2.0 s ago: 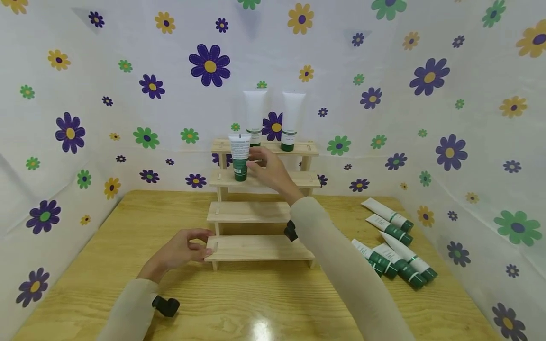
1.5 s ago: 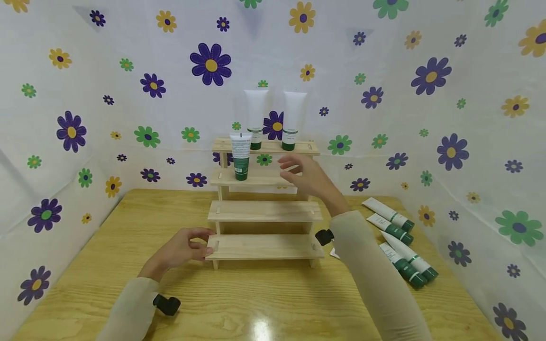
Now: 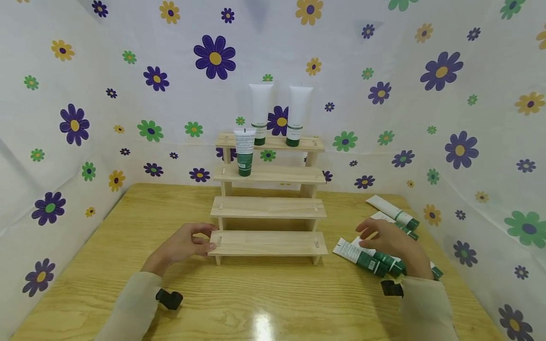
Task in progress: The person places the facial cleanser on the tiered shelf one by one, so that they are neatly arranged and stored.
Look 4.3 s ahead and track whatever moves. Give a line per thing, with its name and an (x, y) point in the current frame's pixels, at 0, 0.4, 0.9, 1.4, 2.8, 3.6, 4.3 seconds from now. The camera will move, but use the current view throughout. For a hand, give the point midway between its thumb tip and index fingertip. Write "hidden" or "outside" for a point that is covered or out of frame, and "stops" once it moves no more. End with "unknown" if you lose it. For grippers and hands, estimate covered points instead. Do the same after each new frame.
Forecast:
small white and green cleanser tube: (359, 257) (359, 257) (356, 262) (357, 262) (357, 249) (347, 226) (328, 187)
right hand: (357, 238) (357, 245) (354, 252) (357, 253) (358, 245) (349, 226) (331, 186)

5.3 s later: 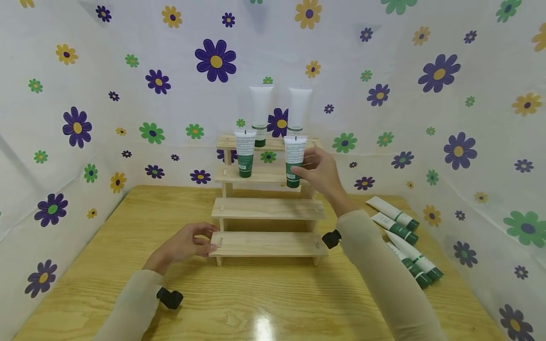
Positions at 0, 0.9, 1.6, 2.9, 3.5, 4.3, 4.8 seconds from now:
small white and green cleanser tube: (294, 161) (279, 156) stops
right hand: (298, 161) (283, 156) (283, 156) (326, 168) (352, 195) (368, 233) (371, 244)

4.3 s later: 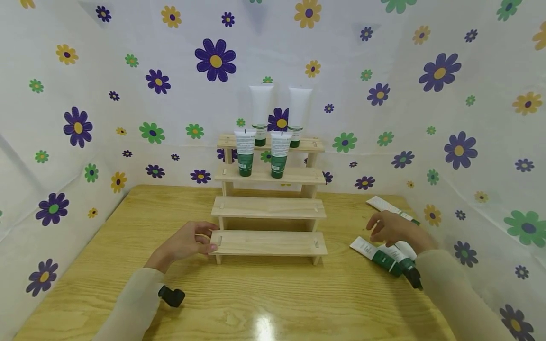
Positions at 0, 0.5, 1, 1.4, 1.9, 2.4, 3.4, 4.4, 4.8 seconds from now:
small white and green cleanser tube: (375, 255) (375, 255) (374, 256) (372, 253) (369, 247) (370, 247) (349, 193) (317, 157) (313, 156)
right hand: (368, 233) (371, 244) (368, 247) (363, 244) (360, 240) (361, 239) (348, 182) (322, 148) (316, 147)

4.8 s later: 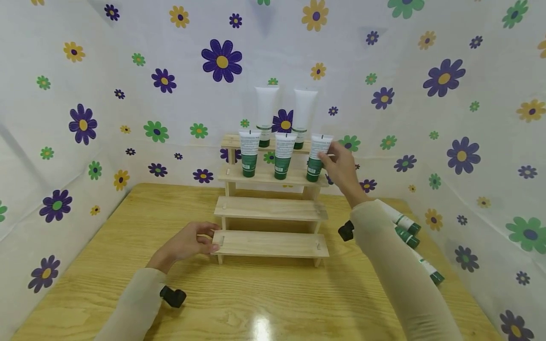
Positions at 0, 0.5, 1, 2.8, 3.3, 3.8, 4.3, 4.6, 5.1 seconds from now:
small white and green cleanser tube: (407, 238) (407, 238) (407, 238) hidden (393, 231) (384, 225) (366, 203) (358, 194) (351, 186)

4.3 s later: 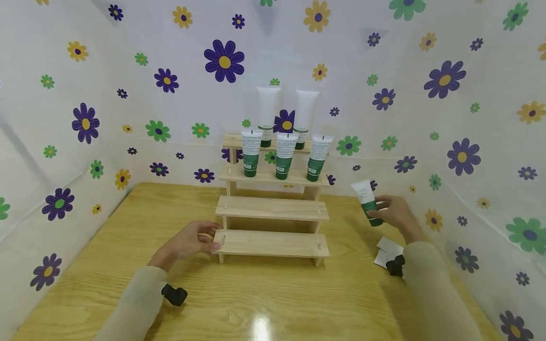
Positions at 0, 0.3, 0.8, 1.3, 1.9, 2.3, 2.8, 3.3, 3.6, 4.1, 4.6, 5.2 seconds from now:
small white and green cleanser tube: (368, 203) (360, 194) (350, 185) (337, 183) (316, 185) (301, 186) (288, 188) (279, 189) (272, 190) (268, 191) stops
right hand: (370, 204) (361, 196) (349, 188) (337, 187) (317, 188) (304, 190) (290, 192) (281, 193) (274, 194) (271, 194) stops

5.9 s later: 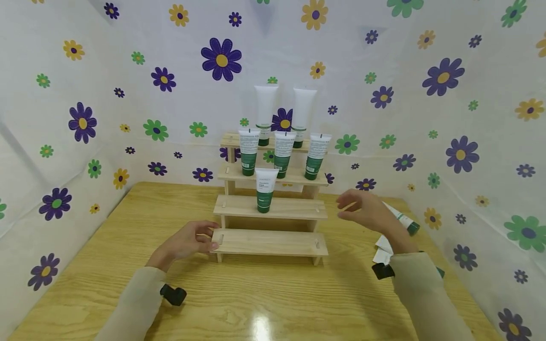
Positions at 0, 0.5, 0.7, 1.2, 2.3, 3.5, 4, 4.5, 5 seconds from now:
small white and green cleanser tube: (383, 258) (383, 258) (383, 258) (383, 258) (399, 273) (393, 269) (385, 250) (371, 227) (350, 210)
right hand: (336, 208) (378, 232) (385, 239) (392, 249) (392, 259) (384, 257) (377, 240) (362, 219) (346, 202)

